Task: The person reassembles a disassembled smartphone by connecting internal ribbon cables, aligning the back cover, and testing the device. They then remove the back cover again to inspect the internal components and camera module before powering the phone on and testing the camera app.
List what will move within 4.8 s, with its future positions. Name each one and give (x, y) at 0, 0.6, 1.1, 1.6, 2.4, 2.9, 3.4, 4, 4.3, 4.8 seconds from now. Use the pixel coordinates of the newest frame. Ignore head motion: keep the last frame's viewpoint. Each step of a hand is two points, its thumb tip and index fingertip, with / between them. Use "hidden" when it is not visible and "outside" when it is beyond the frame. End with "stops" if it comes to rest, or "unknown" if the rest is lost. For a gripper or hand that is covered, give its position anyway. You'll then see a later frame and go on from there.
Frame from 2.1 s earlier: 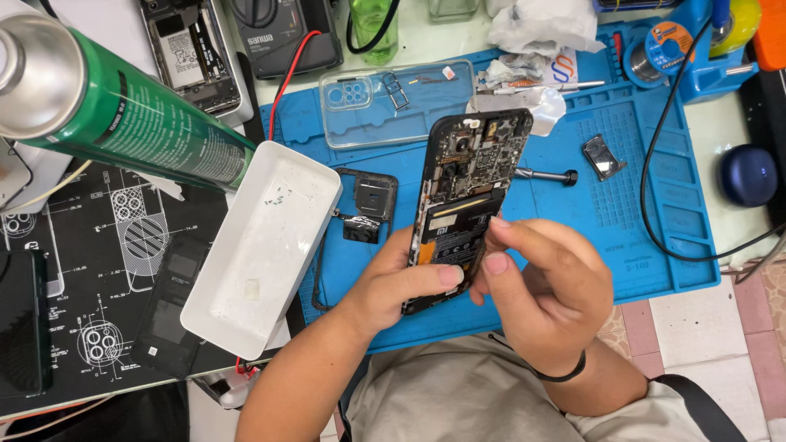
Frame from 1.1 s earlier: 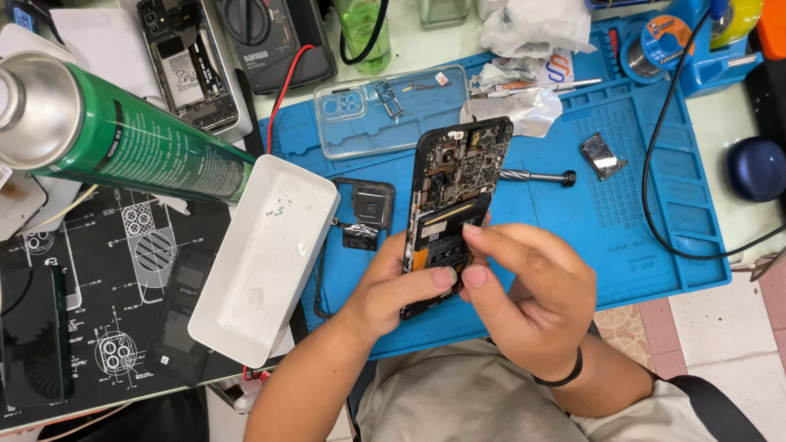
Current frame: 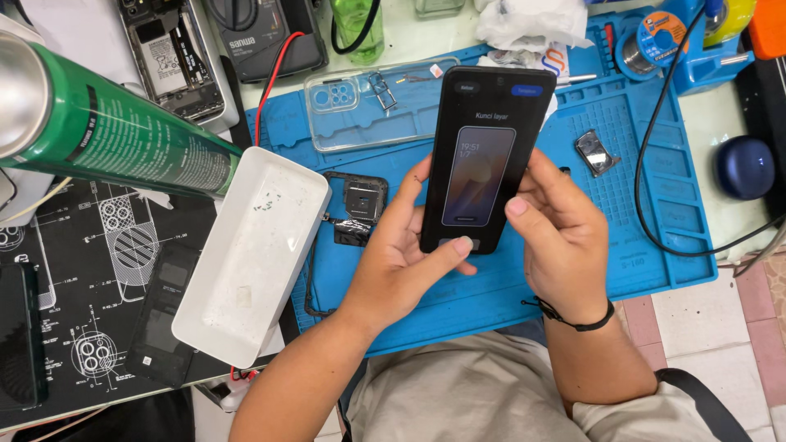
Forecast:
black smartphone without back cover: (483, 161) (501, 177) (517, 190) (501, 173) (469, 161) (464, 162) stops
left hand: (466, 246)/(438, 152) (474, 252)/(466, 183) (486, 267)/(486, 189) (457, 241)/(466, 175) (428, 217)/(444, 171) (418, 212)/(437, 174) (413, 206)/(437, 176) (409, 203)/(433, 169) (410, 205)/(431, 169) (398, 189)/(433, 168)
right hand: (512, 206)/(519, 148) (548, 174)/(555, 147) (584, 152)/(576, 173) (540, 186)/(550, 150) (496, 209)/(488, 160) (481, 226)/(481, 157) (478, 223)/(478, 156) (473, 222)/(481, 154) (477, 234)/(481, 155) (467, 239)/(479, 161)

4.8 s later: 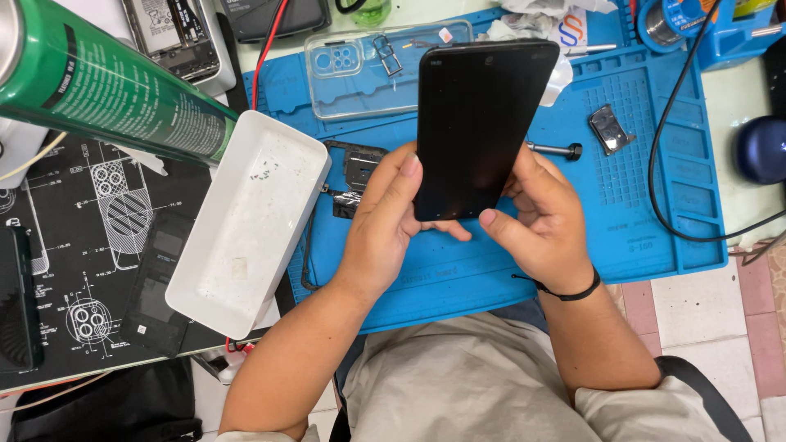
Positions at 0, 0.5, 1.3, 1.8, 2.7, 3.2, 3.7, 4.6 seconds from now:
left hand: (408, 159)/(447, 139) (408, 159)/(446, 143) (408, 157)/(445, 141) (409, 159)/(446, 143) (410, 160)/(448, 142) (413, 164)/(452, 145) (413, 161)/(449, 144) (424, 167)/(447, 142)

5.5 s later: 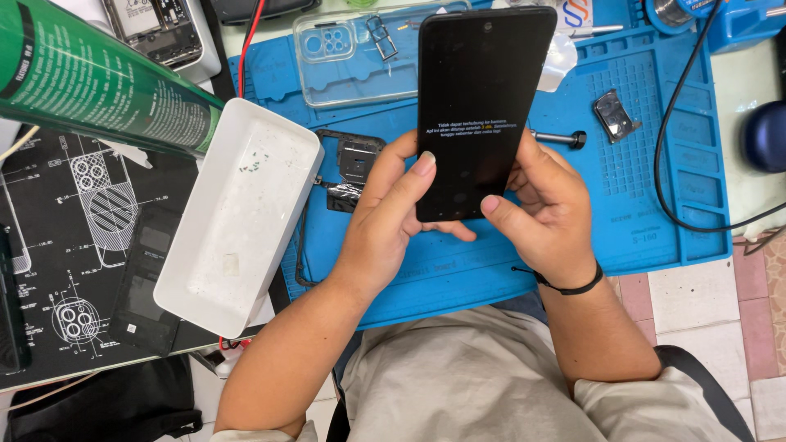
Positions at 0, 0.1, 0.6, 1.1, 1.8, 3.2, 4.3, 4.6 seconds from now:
left hand: (421, 160)/(447, 128) (423, 160)/(446, 129) (421, 160)/(448, 128) (435, 169)/(447, 130) (432, 170)/(449, 129) stops

